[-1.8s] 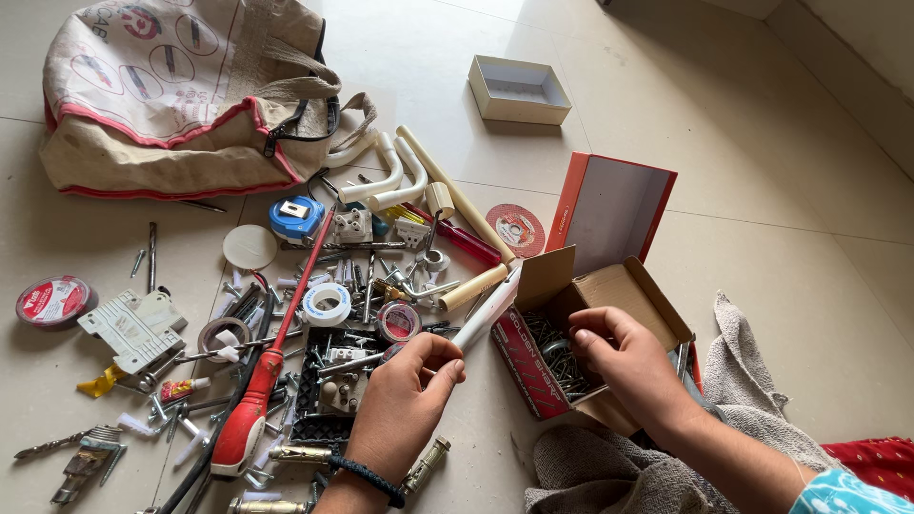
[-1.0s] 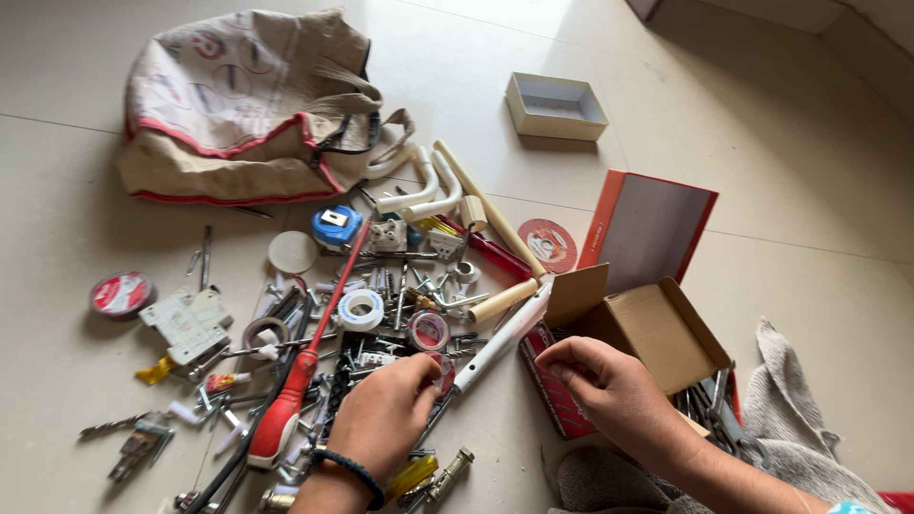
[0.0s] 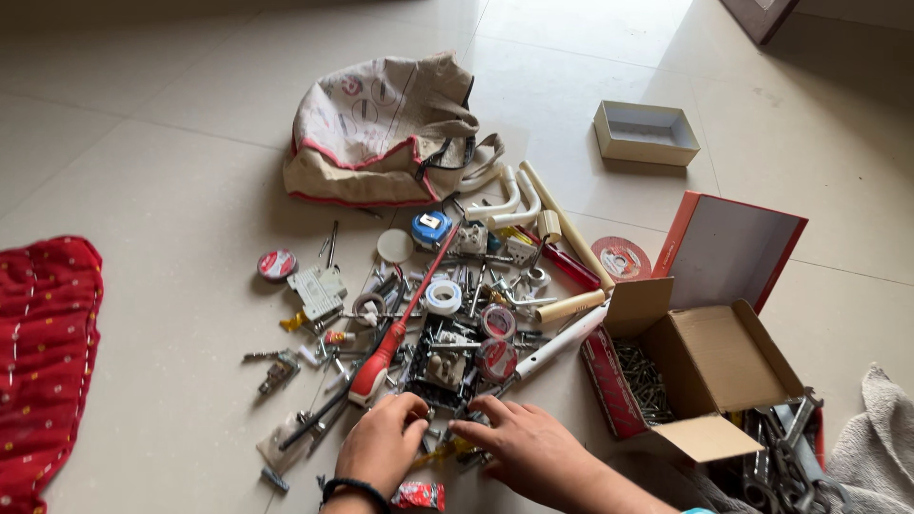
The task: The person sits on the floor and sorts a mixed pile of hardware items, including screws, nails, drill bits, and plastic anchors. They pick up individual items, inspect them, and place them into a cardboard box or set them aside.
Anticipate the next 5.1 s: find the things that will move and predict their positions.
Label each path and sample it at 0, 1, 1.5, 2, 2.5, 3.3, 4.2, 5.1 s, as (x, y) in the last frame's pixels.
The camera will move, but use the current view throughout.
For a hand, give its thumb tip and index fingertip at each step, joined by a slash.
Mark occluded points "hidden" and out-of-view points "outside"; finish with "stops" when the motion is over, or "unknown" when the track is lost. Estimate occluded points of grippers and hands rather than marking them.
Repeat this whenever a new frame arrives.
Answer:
yellow tester screwdriver: (443, 451) (501, 404) (506, 389) stops
left hand: (423, 424)/(422, 413) (449, 407)/(447, 401) (470, 449)/(465, 439) (466, 442)/(465, 434) (473, 442)/(470, 434) (490, 418)/(480, 412) (381, 422)/(387, 417) (407, 419)/(398, 408)
right hand: (489, 478)/(453, 427) (535, 408)/(526, 375) (489, 482)/(503, 463) (513, 487)/(513, 468) (520, 425)/(508, 410) (545, 378)/(515, 389) (535, 381)/(509, 391) (526, 385)/(503, 394)

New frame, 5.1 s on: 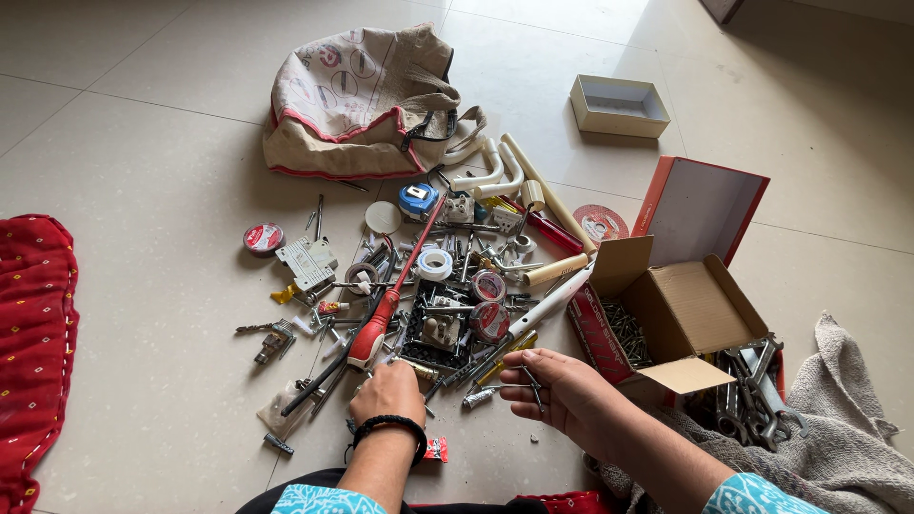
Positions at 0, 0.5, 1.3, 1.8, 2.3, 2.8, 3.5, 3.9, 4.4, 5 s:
bunch of silver screws: (531, 383) (529, 383) (528, 401) (531, 385) (519, 390) (534, 378) (643, 317) hidden hidden hidden
left hand: (412, 391)/(402, 382) (411, 380)/(417, 382) (494, 387)/(492, 381) (408, 404)/(416, 399) (474, 368)/(467, 364) (490, 356)/(489, 346) (494, 350)/(494, 343) (432, 335)/(433, 321) (389, 429)/(395, 423) (409, 429)/(412, 424)
right hand: (529, 352)/(507, 361) (527, 354)/(507, 363) (520, 367)/(500, 375) (532, 361)/(510, 366) (533, 349)/(498, 365) (529, 356)/(511, 349) (686, 276)/(651, 282) (655, 281)/(626, 277) (516, 358)/(496, 360) (506, 374)/(488, 379)

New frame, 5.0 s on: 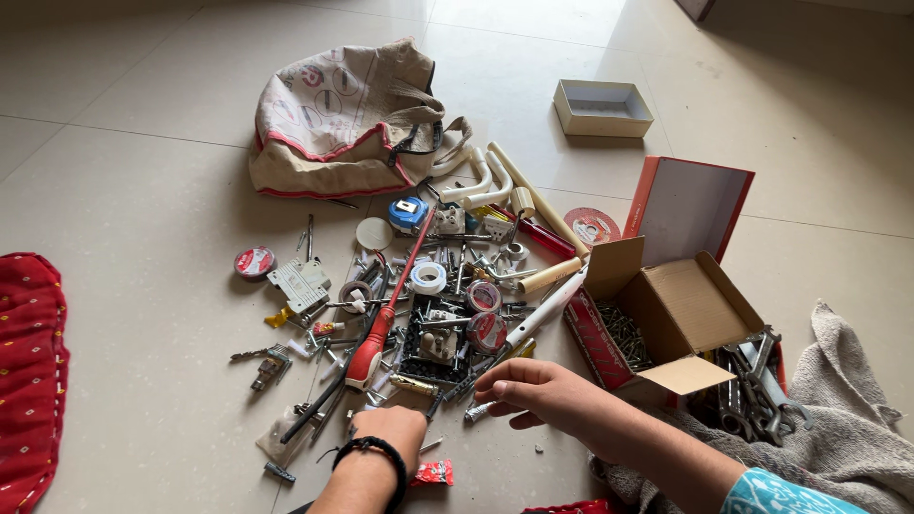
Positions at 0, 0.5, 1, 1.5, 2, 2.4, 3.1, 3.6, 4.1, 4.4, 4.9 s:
long red screwdriver: (386, 314) (386, 314) (386, 314) (386, 314) (386, 314) (386, 314) (386, 314) (386, 314) (386, 314) (388, 313) (361, 290)
few thin metal screws: hidden hidden (480, 412) (508, 392) (502, 370) (501, 366) (499, 359) (532, 403) (535, 390) stops
left hand: (403, 445)/(407, 440) (409, 426)/(416, 419) (474, 415)/(466, 412) (411, 369)/(410, 361) (371, 399)/(380, 382) (367, 388)/(373, 385) (366, 401)/(367, 396) (496, 392)/(497, 385) (395, 348)/(392, 334) (375, 369)/(363, 338) (330, 336)/(318, 311)
right hand: (495, 385)/(478, 390) (497, 387)/(481, 393) (499, 386)/(483, 391) (519, 380)/(499, 372) (517, 362)/(498, 356) (518, 360)/(494, 359) (520, 347)/(498, 374) (532, 363)/(505, 376) (536, 371)/(512, 360) stops

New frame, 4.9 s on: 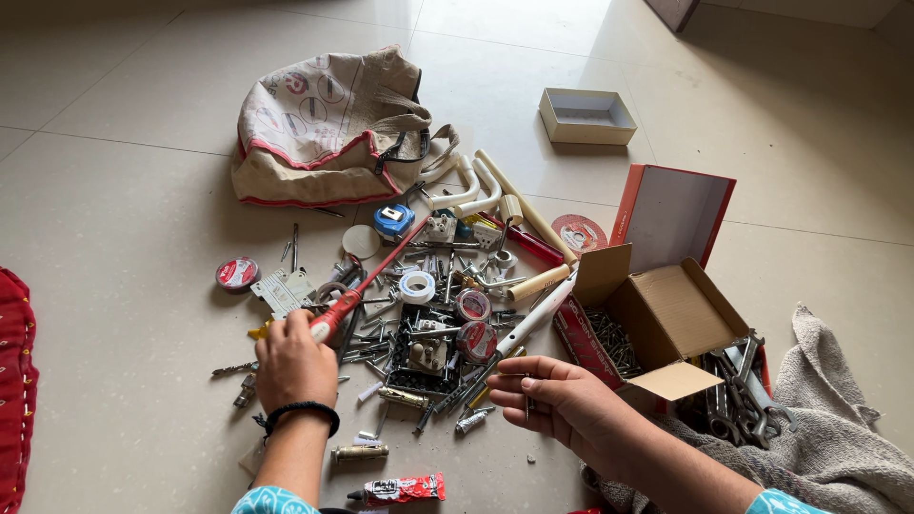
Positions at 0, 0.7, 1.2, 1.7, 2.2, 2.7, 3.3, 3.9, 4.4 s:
left hand: (319, 346)/(306, 320) (334, 372)/(316, 343) (306, 352)/(304, 338) (321, 352)/(322, 356) (347, 347)/(339, 341) (339, 364)/(338, 358) (453, 369)/(453, 372) (504, 387)/(510, 375) (487, 368)/(491, 354)

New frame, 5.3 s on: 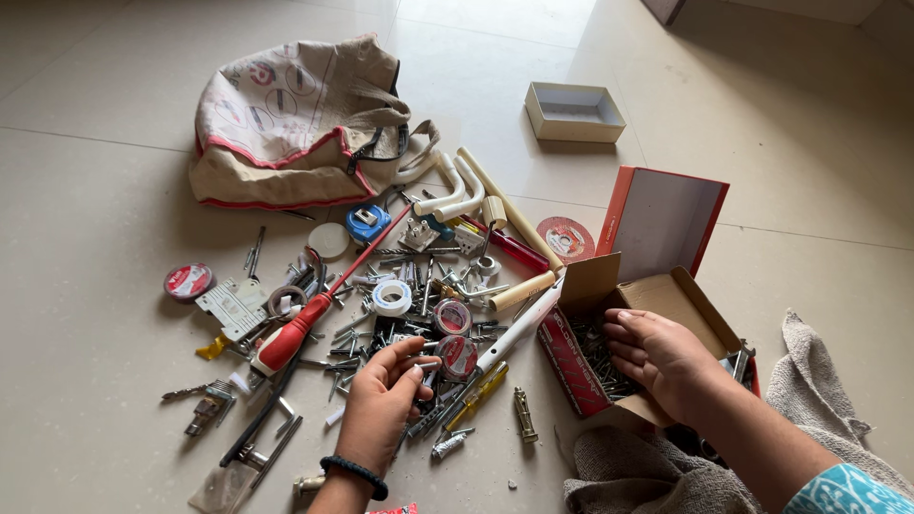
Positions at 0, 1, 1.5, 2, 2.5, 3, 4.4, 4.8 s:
short silver expansion anchor: (448, 445) (448, 445) (467, 436) (514, 399) (516, 407) (530, 396) (516, 505) (516, 505)
small silver screw: hidden hidden hidden hidden hidden hidden (517, 409) (546, 360)
left hand: (418, 370)/(422, 340) (464, 392)/(466, 380) (462, 437)/(456, 425) (507, 402)/(506, 398) (501, 403)/(502, 394) (454, 425)/(455, 426) (501, 407)/(489, 404) (485, 395)/(482, 389)
right hand: (625, 312)/(609, 311) (517, 397)/(497, 368) (517, 407)/(502, 392) (519, 388)/(495, 391) (522, 390)/(500, 395) (528, 390)/(509, 393) (511, 379)/(497, 387) (559, 341)/(545, 346)

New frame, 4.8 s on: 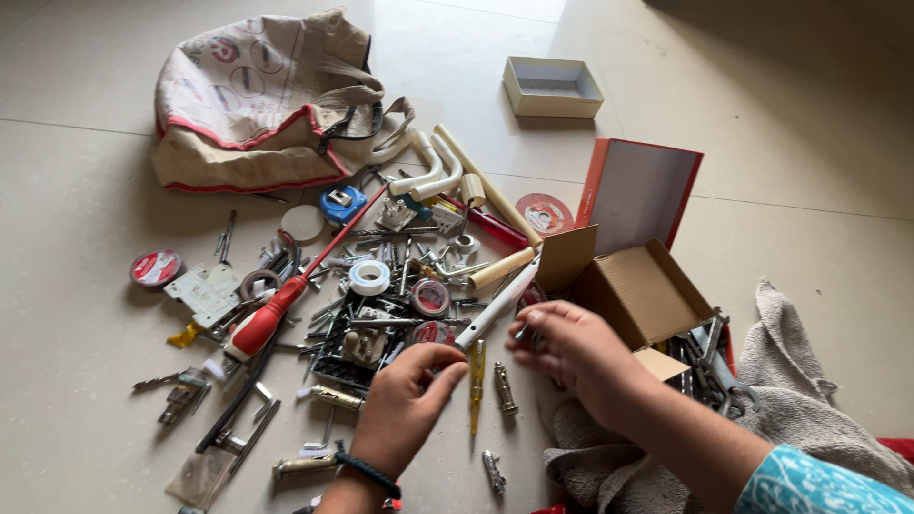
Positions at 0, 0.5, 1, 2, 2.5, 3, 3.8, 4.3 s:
long steel nail: hidden (441, 390) (441, 390) (506, 363) (564, 330) (514, 370) (417, 494) (417, 494)
white plastic wall plug: hidden hidden hidden hidden (434, 380) (441, 388) (479, 381) (440, 488)
left hand: (462, 368)/(460, 363) (429, 359)/(428, 355) (419, 394)/(418, 388) (485, 400)/(483, 397) (411, 352)/(420, 344) (433, 401)/(427, 387) (471, 387)/(468, 382) (429, 389)/(427, 382)
right hand: (534, 314)/(522, 319) (602, 284)/(592, 280) (523, 341)/(508, 345) (513, 346)/(499, 359) (557, 303)/(531, 317) (524, 350)/(513, 347) (493, 373)/(482, 374) (500, 378)/(487, 381)

